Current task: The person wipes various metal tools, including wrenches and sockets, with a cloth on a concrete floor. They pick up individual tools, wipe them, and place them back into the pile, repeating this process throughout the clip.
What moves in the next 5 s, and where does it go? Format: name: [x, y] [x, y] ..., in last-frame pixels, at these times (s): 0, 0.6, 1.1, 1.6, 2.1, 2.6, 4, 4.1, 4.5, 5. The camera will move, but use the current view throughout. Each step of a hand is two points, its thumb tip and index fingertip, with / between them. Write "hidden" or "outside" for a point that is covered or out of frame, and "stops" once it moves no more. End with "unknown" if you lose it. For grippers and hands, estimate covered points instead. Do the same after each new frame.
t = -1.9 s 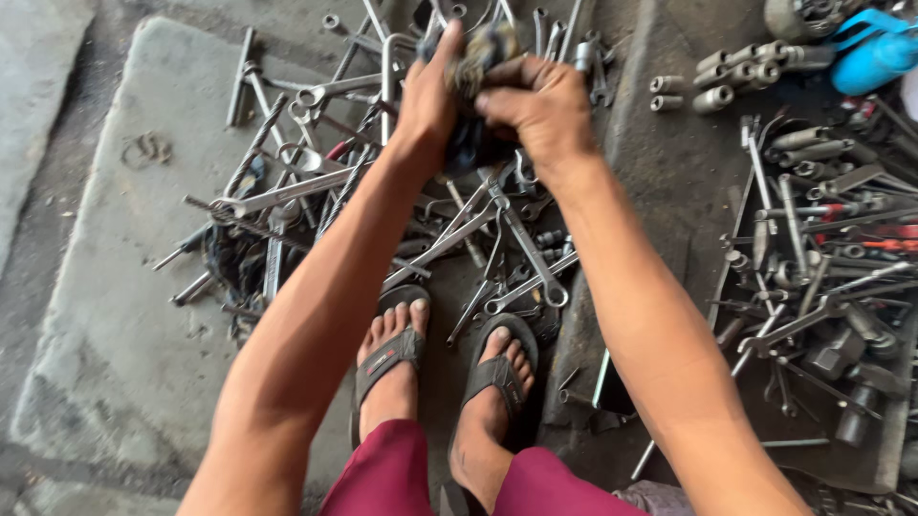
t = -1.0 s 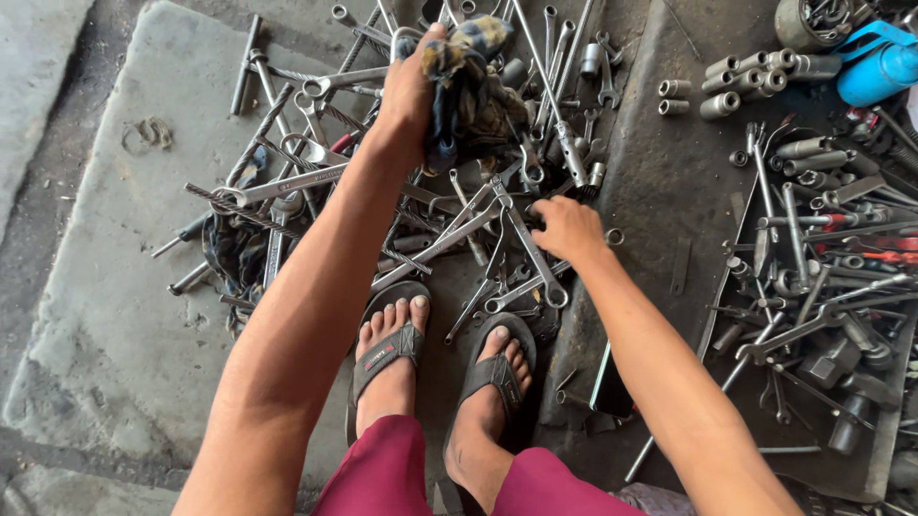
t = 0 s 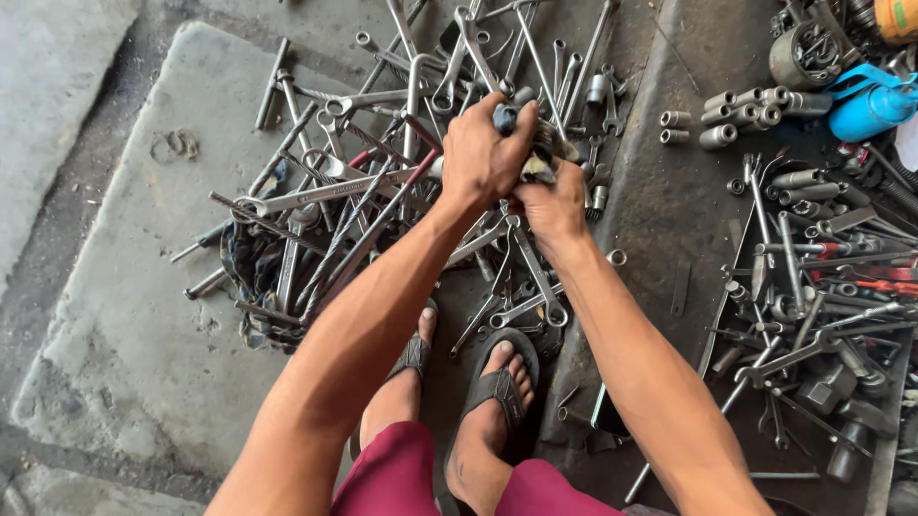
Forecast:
dirty blue and yellow cloth: [534, 143] [514, 142] [493, 123] [510, 138] [511, 145] [507, 136] [518, 157] [503, 152] [491, 138] [491, 128]
short dark socket: [542, 169] [548, 158] [553, 148] hidden hidden hidden [554, 205] [535, 203] [732, 212] [735, 234]
smartphone: [607, 404] [607, 404] [607, 404] [607, 404] [607, 404] [607, 404] [607, 404] [607, 404] [607, 404] [631, 374]
left hand: [534, 105]/[512, 115] [478, 82]/[491, 127] [434, 66]/[488, 91] [474, 67]/[470, 117] [478, 87]/[489, 141] [463, 81]/[504, 125] [499, 83]/[507, 133] [489, 77]/[488, 130] [468, 70]/[475, 117] [468, 62]/[479, 100]
right hand: [508, 183]/[507, 162] [506, 171]/[514, 167] [525, 153]/[528, 141] [503, 171]/[499, 170] [508, 182]/[507, 188] [512, 167]/[515, 190] [526, 198]/[516, 208] [536, 205]/[528, 214] [695, 211]/[681, 215] [590, 381]/[648, 379]

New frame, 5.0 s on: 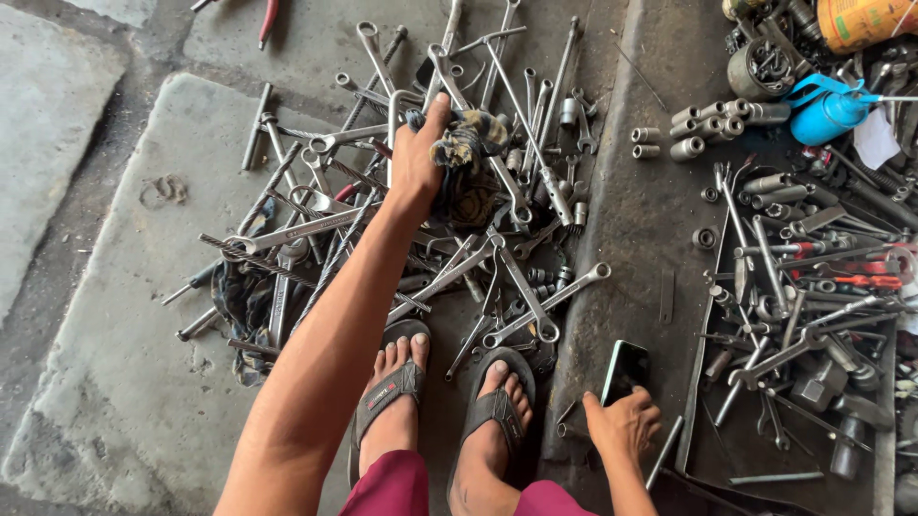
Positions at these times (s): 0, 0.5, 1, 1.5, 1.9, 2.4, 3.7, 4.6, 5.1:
dirty blue and yellow cloth: [468, 158] [467, 160] [472, 152] [526, 108] [486, 138] [503, 146] [492, 149] [465, 165] [455, 158]
long offset ring wrench: [521, 282] [521, 282] [521, 282] [521, 282] [521, 282] [525, 282] [578, 217] stops
left hand: [440, 99]/[455, 133] [441, 100]/[451, 140] [449, 93]/[462, 130] [540, 95]/[523, 62] [480, 129]/[475, 120] [491, 139]/[488, 99] [488, 146]/[485, 108] [467, 155]/[456, 126] [444, 163]/[425, 135]
right hand: [587, 396]/[645, 390] [601, 388]/[659, 378] [575, 326]/[633, 287] [541, 63]/[501, 74] [568, 237]/[566, 234] [538, 314]/[549, 289] [567, 286]/[578, 268] [514, 221]/[523, 212] [473, 203]/[499, 202]

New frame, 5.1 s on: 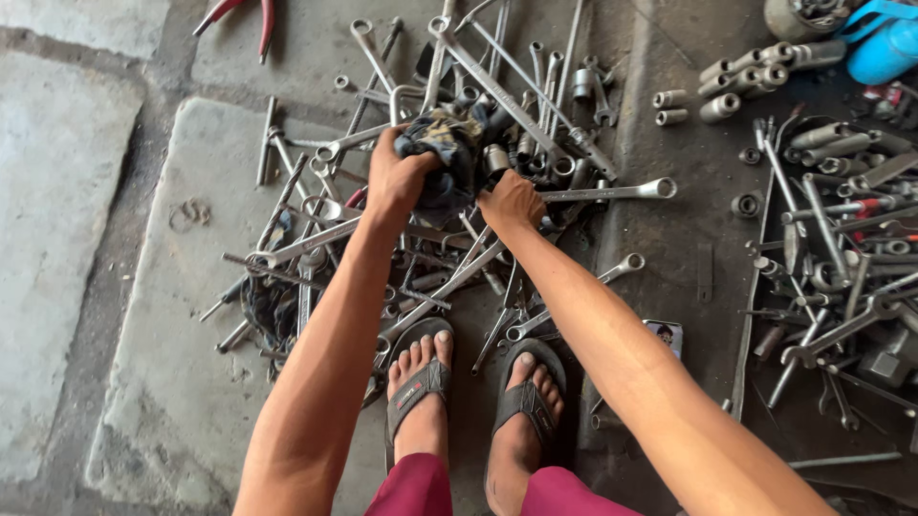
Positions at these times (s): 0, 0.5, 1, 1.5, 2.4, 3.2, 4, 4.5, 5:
dirty blue and yellow cloth: [445, 151] [490, 153] [495, 170] [495, 158] [488, 141] [486, 182] [473, 170] [479, 213] [457, 211]
slim socket with bit: [495, 161] [503, 171] [519, 191] [509, 197] [493, 206] [532, 188] [525, 199] [521, 205] [509, 218]
left hand: [432, 158]/[412, 129] [506, 167]/[501, 128] [487, 97]/[480, 131] [467, 119]/[493, 146] [456, 73]/[490, 97] [469, 136]/[476, 145] [464, 138]/[460, 139] [474, 176]/[472, 174] [453, 163]/[458, 170]
right hand: [475, 191]/[503, 186] [521, 162]/[512, 175] [513, 187]/[540, 198] [504, 183]/[504, 189] [490, 207]/[497, 213] [506, 198]/[505, 182] [518, 190]/[504, 201] [498, 207]/[495, 192] [499, 208]/[498, 227]

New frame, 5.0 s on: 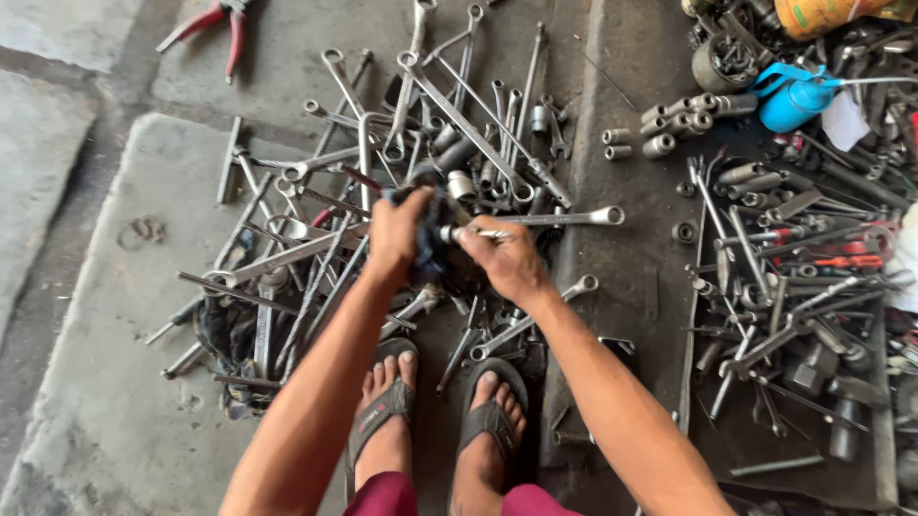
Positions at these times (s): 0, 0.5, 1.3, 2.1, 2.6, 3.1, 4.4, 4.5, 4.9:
dirty blue and yellow cloth: [427, 232] [388, 228] [388, 217] [428, 176] [570, 114] [574, 144] [497, 220] [500, 219] [510, 213]
slim socket with bit: [473, 234] [670, 199] [675, 205] stops
wide chrome socket: [460, 185] [460, 185] [455, 186] [490, 253] stops
large ring wrench: [287, 257] [287, 257] [287, 257] [287, 257] [287, 257] [287, 257] [317, 278] [322, 287] [311, 288]
left hand: [424, 187]/[429, 195] [376, 181]/[380, 191] [374, 177]/[381, 188] [415, 125]/[419, 125] [485, 104]/[475, 91] [473, 198]/[462, 179] [427, 325]/[414, 303] [450, 314]/[421, 300] [399, 197]/[365, 177]
right hand: [466, 228]/[466, 247] [666, 191]/[692, 204] [485, 218]/[463, 186] [493, 176]/[481, 173] [593, 93]/[563, 95] [600, 123]/[572, 124] [494, 201]/[495, 196] [497, 196]/[497, 196] [507, 183]/[503, 185]

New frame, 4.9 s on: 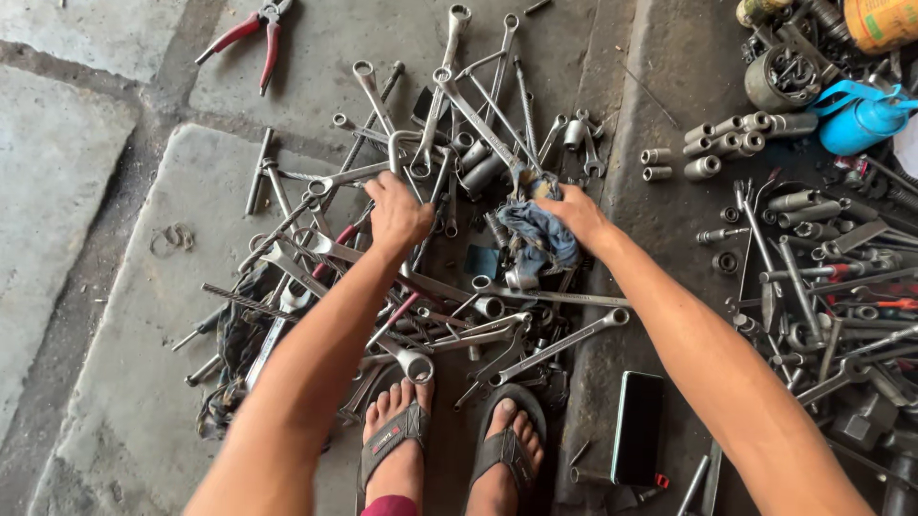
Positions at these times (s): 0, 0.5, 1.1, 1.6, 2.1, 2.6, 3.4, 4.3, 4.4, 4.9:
dirty blue and yellow cloth: [538, 232] [538, 225] [529, 255] [558, 272] [570, 280] [540, 328] [559, 332] [541, 319] [543, 325] [540, 327]
L-shaped socket wrench: [396, 179] [430, 210] [427, 208] [443, 225] [463, 247] stops
large ring wrench: [330, 298] [330, 298] [330, 298] [330, 298] [330, 298] [341, 327] [326, 303] [336, 346] stops
T-handle wrench with red grip: [384, 327] [384, 327] [384, 327] [384, 327] [384, 327] [384, 327] [384, 327] [384, 327] [384, 327] [403, 339]
double-ended ring wrench: [380, 107] [380, 107] [381, 119] [392, 146] stops
left hand: [425, 211]/[392, 189] [458, 256]/[442, 226] [438, 176]/[406, 152] [481, 209]/[463, 188] [378, 208]/[369, 194] [384, 335]/[357, 247] [397, 255]/[394, 224] [333, 290]/[317, 287] [370, 305]/[340, 287] [413, 354]/[405, 312]
right hand: [536, 202]/[532, 203] [540, 194]/[534, 197] [522, 234]/[523, 235] [553, 245]/[547, 245] [567, 255]/[564, 258] [528, 321]/[523, 299] [549, 319]/[546, 307] [531, 305]/[529, 300] stops

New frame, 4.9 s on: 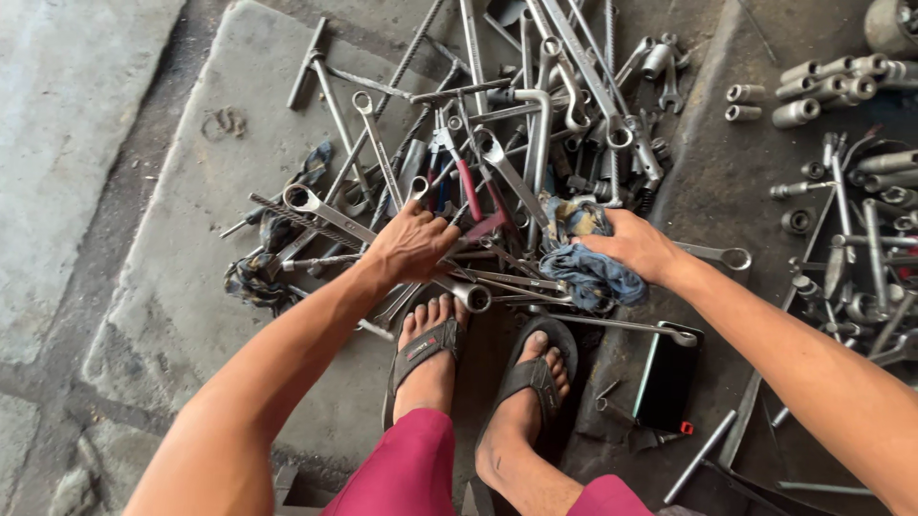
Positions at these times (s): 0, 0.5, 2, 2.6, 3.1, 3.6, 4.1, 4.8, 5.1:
dirty blue and yellow cloth: [588, 261] [598, 254] [629, 168] [600, 169] [636, 192] [579, 223] [601, 207] [626, 157] [622, 184]
T-handle wrench with red grip: [459, 244] [467, 195] [443, 277] stops
deep chrome socket: hidden hidden hidden hidden [562, 144] [539, 177] [570, 191] [558, 167] [571, 190]
left hand: [451, 275]/[447, 233] [478, 198]/[471, 191] [597, 173]/[572, 159] [560, 182]/[548, 184] [553, 186]/[556, 181] [536, 180]/[553, 156] [576, 191]/[573, 174] [535, 153]/[544, 155] [557, 180]/[555, 172]
right hand: [580, 243]/[577, 235] [595, 233]/[588, 233] [645, 129]/[621, 127] [602, 151]/[596, 150] [654, 154]/[624, 144] [572, 212]/[575, 185] [631, 157]/[606, 165] [675, 117]/[641, 116] [655, 126]/[622, 129]

